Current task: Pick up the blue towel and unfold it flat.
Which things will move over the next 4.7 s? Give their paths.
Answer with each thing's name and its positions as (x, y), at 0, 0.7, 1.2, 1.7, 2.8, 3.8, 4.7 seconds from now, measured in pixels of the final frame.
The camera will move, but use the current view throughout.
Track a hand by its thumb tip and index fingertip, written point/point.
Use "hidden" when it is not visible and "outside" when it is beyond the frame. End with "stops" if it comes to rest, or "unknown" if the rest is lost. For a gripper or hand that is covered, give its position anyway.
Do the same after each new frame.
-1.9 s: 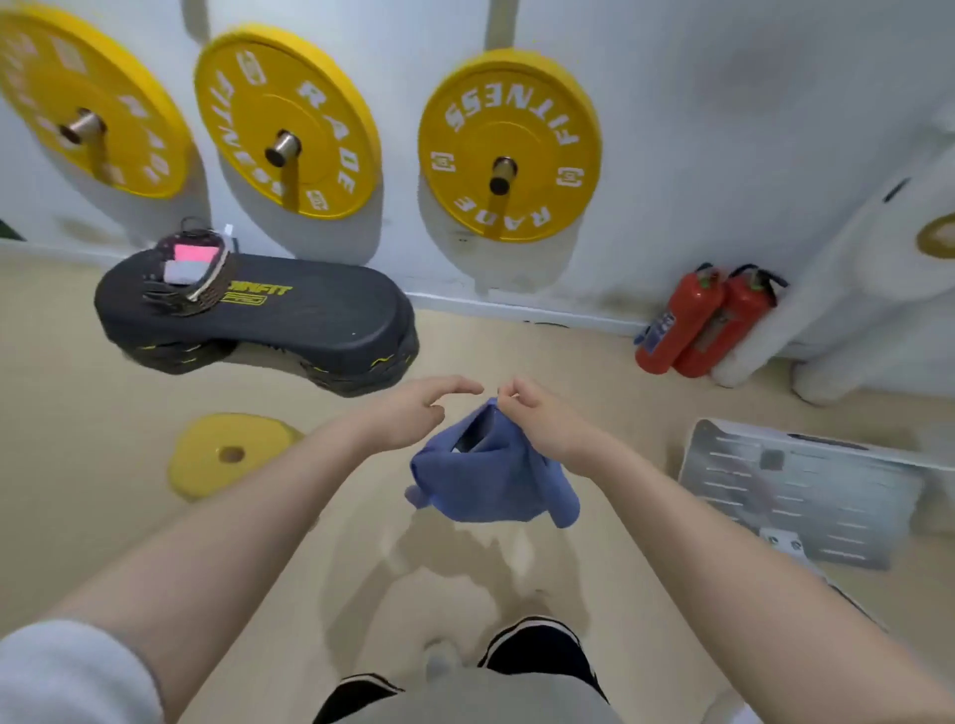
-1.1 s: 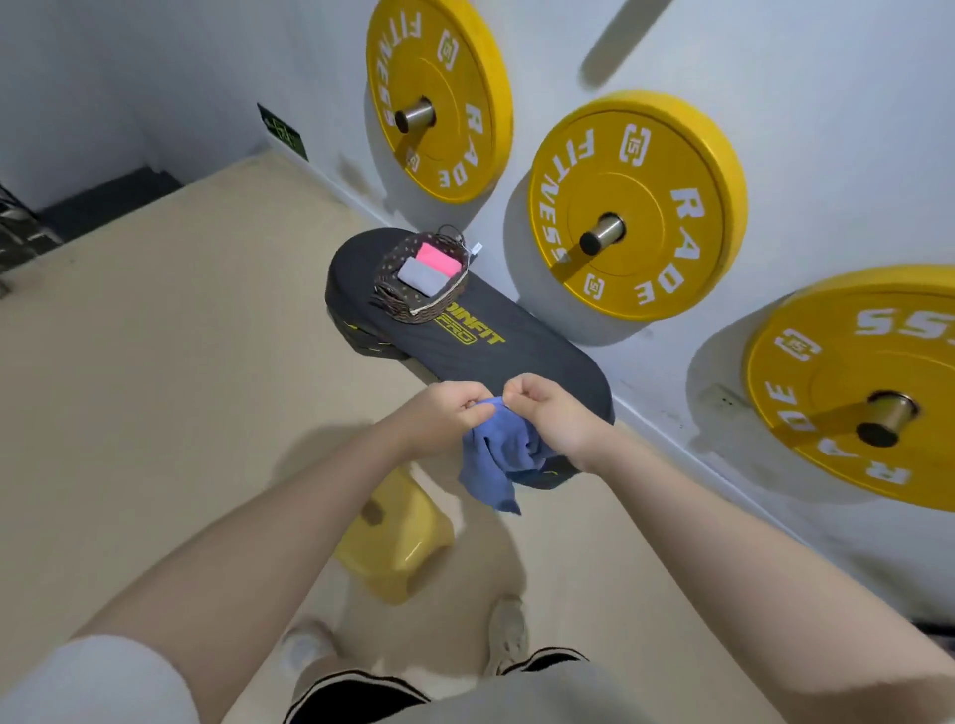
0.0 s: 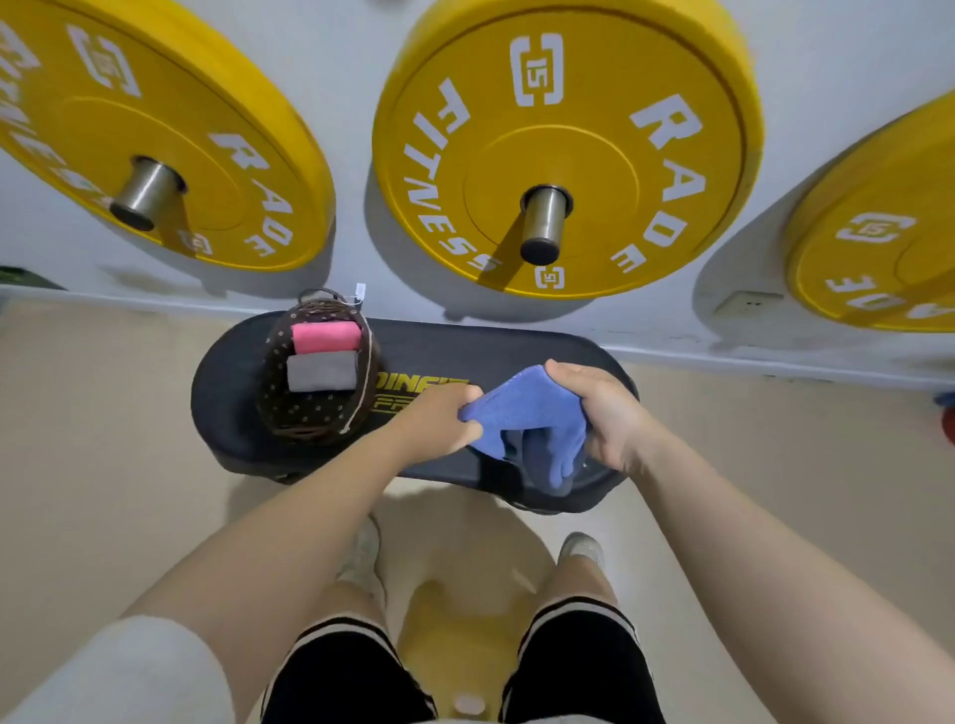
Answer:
blue towel: (534, 418) (494, 380) (505, 389) (487, 422) (475, 425) (473, 418) (486, 417)
left hand: (464, 425)/(458, 420) (435, 331)/(439, 339) (437, 384)/(442, 383) (413, 422)/(411, 401) (415, 395)/(397, 395) (426, 419)/(439, 392) (558, 452)/(573, 432)
right hand: (542, 369)/(524, 387) (578, 343)/(574, 330) (557, 411)/(557, 415) (506, 420)/(510, 431) (460, 352)/(460, 352) (456, 371)/(444, 369) (615, 437)/(622, 440)

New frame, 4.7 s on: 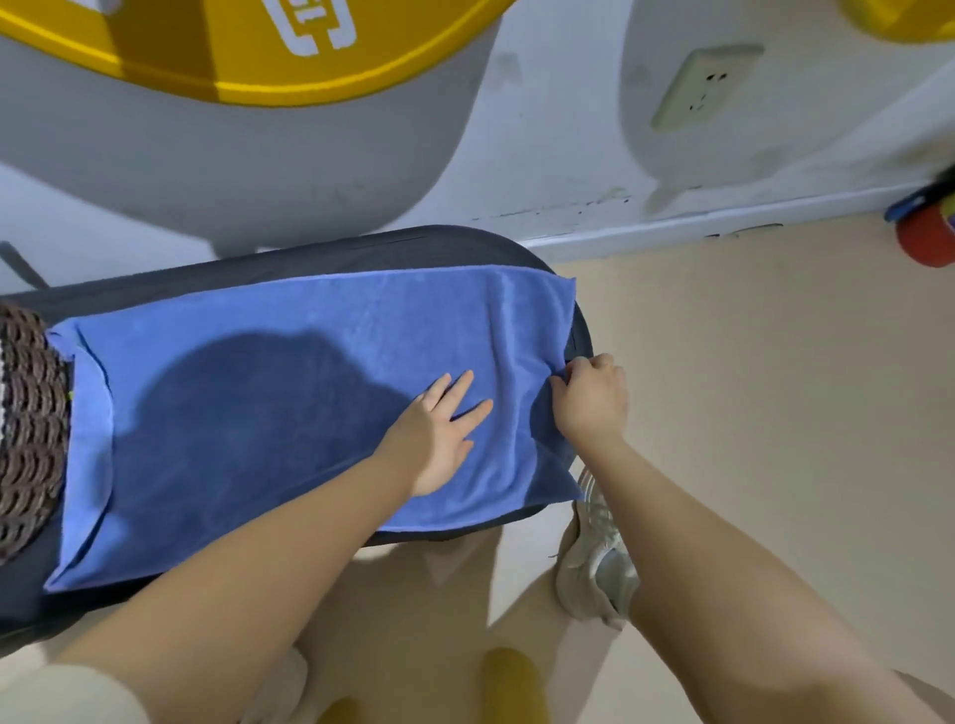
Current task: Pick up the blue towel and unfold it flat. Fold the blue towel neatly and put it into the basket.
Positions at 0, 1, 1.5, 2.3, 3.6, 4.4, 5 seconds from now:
blue towel: (321, 411) (363, 409) (321, 391) (287, 439) (307, 397) (321, 417) (466, 372)
left hand: (474, 429)/(490, 386) (367, 437)/(354, 380) (117, 594)/(119, 547) (162, 399)/(143, 370) (101, 537)/(112, 523) (239, 506)/(224, 523) (502, 446)/(491, 456)
right hand: (561, 372)/(572, 373) (431, 396)/(430, 352) (134, 437)/(128, 414) (108, 351)/(99, 337) (235, 474)/(240, 448) (343, 473)/(335, 465) (590, 448)/(588, 422)

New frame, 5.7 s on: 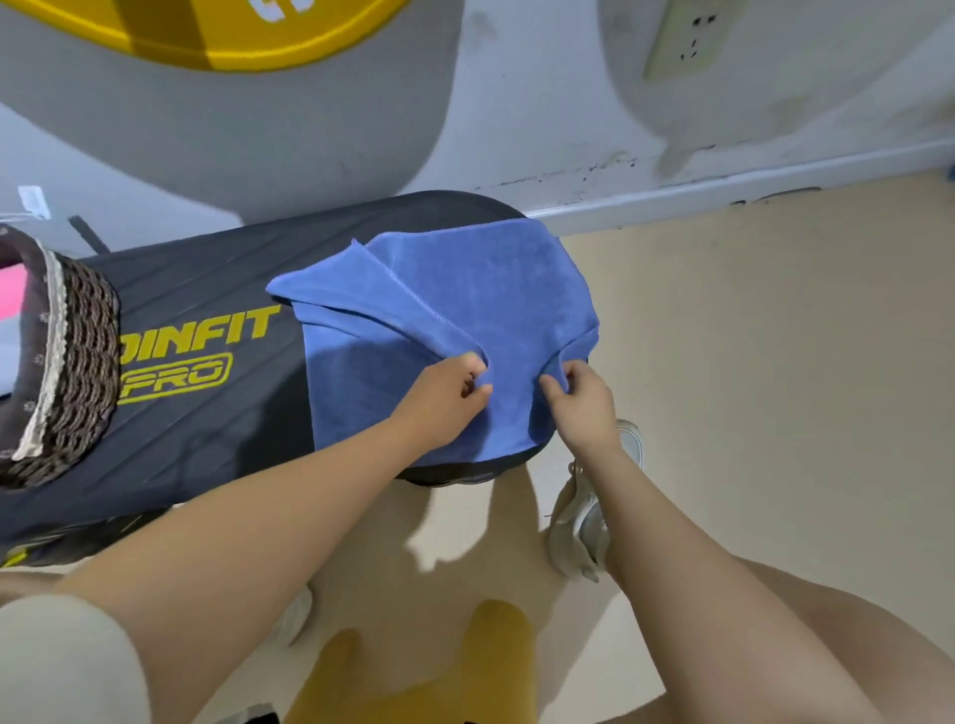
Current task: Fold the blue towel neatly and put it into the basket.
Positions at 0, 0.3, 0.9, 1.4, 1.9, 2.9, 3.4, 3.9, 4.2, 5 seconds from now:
blue towel: (448, 321) (374, 339) (222, 385) (240, 464) (242, 493) (186, 518) (184, 459) (248, 469) (253, 469) (199, 391)
left hand: (483, 383)/(469, 392) (413, 379)/(412, 384) (254, 403)/(282, 392) (213, 392)/(228, 401) (224, 419)/(256, 428) outside outside outside outside outside
right hand: (547, 377)/(552, 391) (444, 373)/(451, 392) (253, 418)/(247, 401) (264, 388)/(263, 389) (234, 424)/(244, 414) (197, 393)/(182, 436) (345, 398)/(364, 419) (408, 377)/(375, 401) (462, 397)/(446, 383) (450, 233)/(452, 173)

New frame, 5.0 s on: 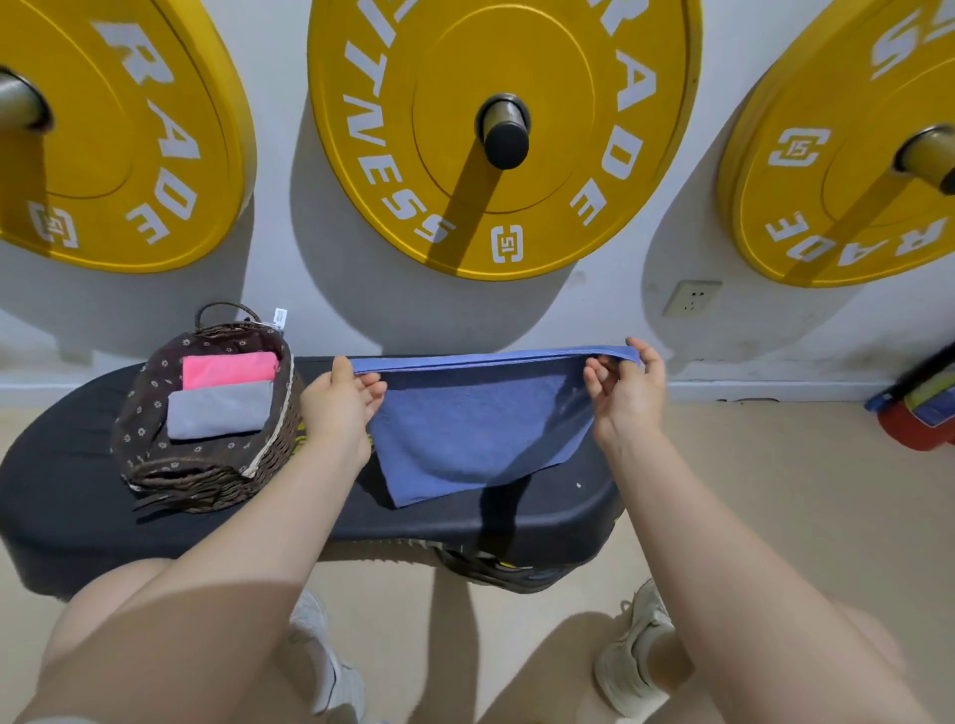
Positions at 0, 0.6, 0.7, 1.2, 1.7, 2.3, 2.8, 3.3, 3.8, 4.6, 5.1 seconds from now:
blue towel: (480, 418) (475, 324) (477, 369) (477, 453) (477, 450) (473, 442) (471, 447) (471, 445) (478, 446) (460, 438) (428, 438)
left hand: (344, 361)/(362, 370) (345, 321)/(360, 322) (352, 374)/(365, 376) (371, 476)/(375, 482) (385, 448)/(384, 453) (392, 399)/(393, 411) (396, 405)/(376, 390) (436, 472)/(414, 449) (465, 462)/(458, 432) (461, 418)/(461, 416) (411, 425)/(417, 422)
right hand: (620, 363)/(627, 339) (601, 333)/(596, 296) (599, 384)/(591, 353) (601, 491)/(585, 488) (573, 439)/(568, 445) (557, 408)/(552, 416) (553, 396)/(565, 405) (479, 441)/(496, 420) (542, 437)/(562, 428) (484, 408)/(494, 391) (425, 422)/(432, 410)

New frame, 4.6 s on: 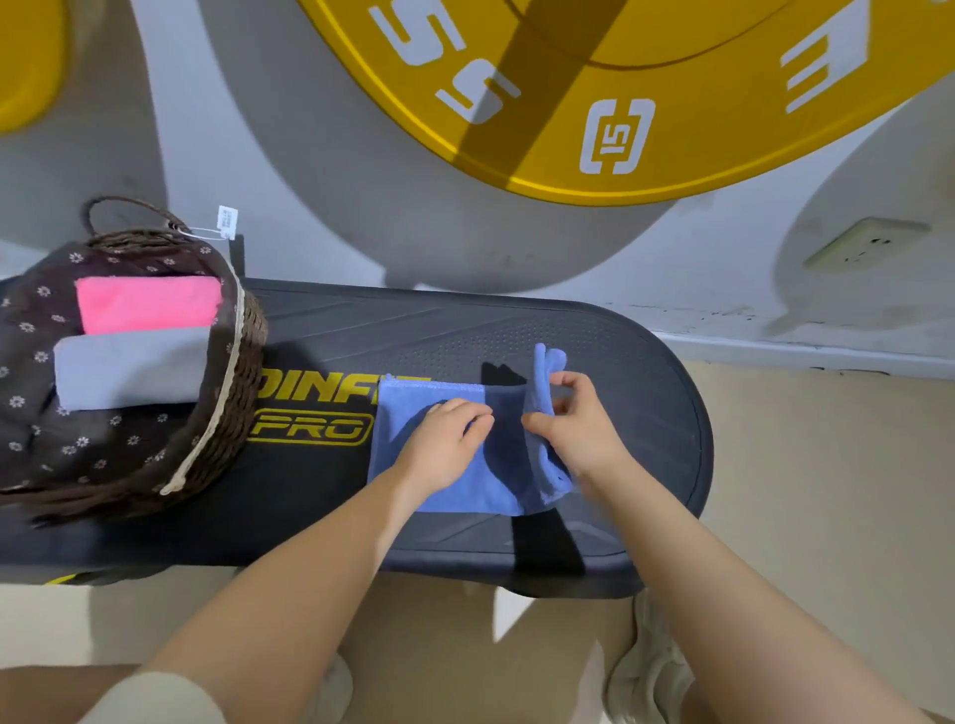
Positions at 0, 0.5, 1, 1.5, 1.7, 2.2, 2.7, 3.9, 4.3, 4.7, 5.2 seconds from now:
blue towel: (485, 448) (383, 442) (400, 432) (393, 428) (350, 422) (272, 426) (282, 440) outside outside outside outside
left hand: (489, 415)/(488, 404) (414, 418)/(424, 409) (416, 426)/(389, 382) (429, 491)/(420, 429) (415, 459)/(433, 408) (365, 398)/(375, 396) (369, 419)/(350, 376) (9, 394)/(10, 364) (55, 422)/(80, 390) (62, 415)/(93, 406) (71, 410)/(85, 390)
right hand: (525, 415)/(542, 384) (434, 428)/(446, 399) (478, 432)/(511, 406) (459, 444)/(486, 424) (415, 436)/(444, 392) (368, 443)/(363, 418) (370, 458)/(408, 445) (137, 379)/(160, 335) (174, 393)/(206, 370) (175, 414)/(199, 389) (171, 385)/(161, 363)

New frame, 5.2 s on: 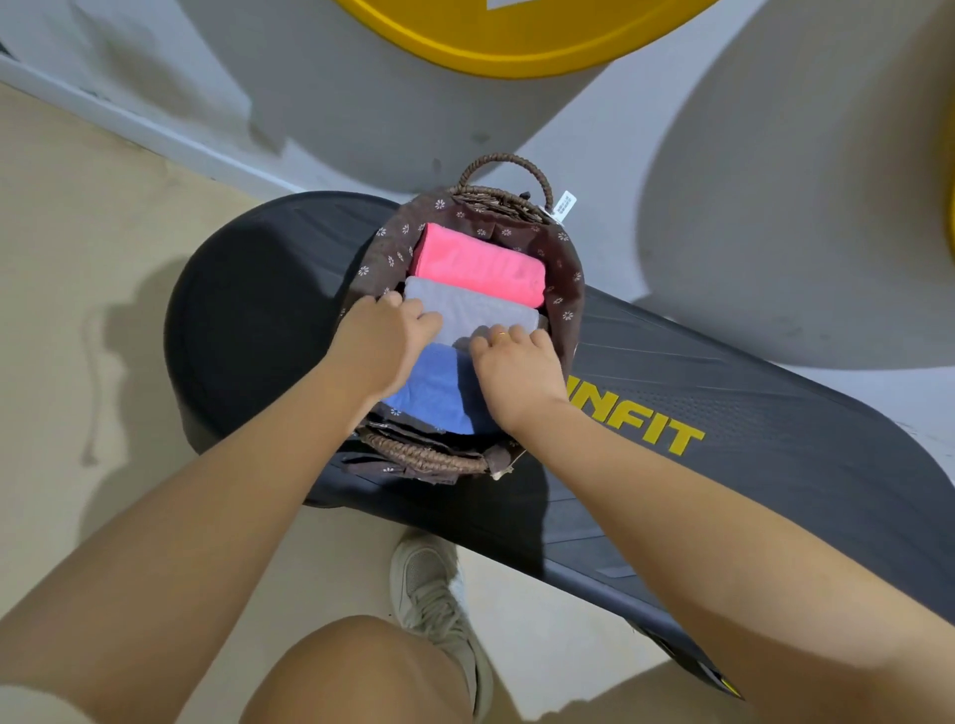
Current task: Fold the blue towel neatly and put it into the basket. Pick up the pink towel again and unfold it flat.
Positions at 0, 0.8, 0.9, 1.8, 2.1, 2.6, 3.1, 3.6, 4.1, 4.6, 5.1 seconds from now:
blue towel: (437, 388) (513, 553) outside hidden hidden hidden hidden hidden hidden hidden hidden
left hand: (396, 352)/(415, 338) (448, 387)/(457, 369) (510, 413)/(517, 392) unknown
right hand: (498, 363)/(484, 334) (542, 454)/(527, 412) (592, 482)/(577, 444) unknown

